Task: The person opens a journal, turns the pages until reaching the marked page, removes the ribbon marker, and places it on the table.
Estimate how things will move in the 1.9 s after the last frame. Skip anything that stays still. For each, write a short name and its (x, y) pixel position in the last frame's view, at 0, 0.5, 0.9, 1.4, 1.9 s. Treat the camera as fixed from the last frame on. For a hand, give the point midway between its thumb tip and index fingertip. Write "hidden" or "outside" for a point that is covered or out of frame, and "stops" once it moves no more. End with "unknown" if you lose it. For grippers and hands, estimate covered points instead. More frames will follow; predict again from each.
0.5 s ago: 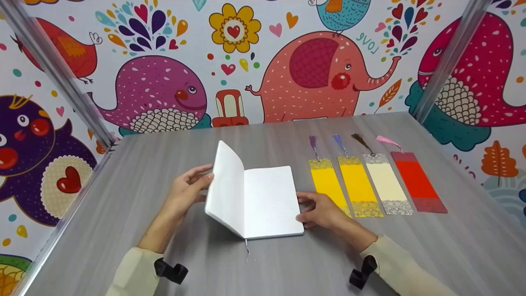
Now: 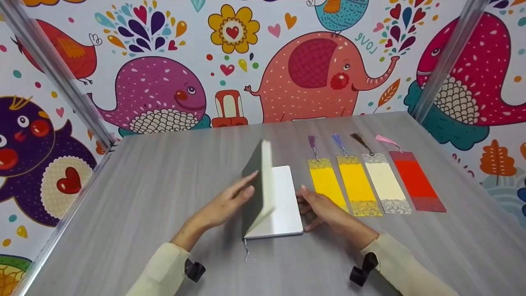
left hand: (255, 183) (284, 214) (284, 222) unknown
right hand: (295, 196) (296, 196) (294, 210) stops

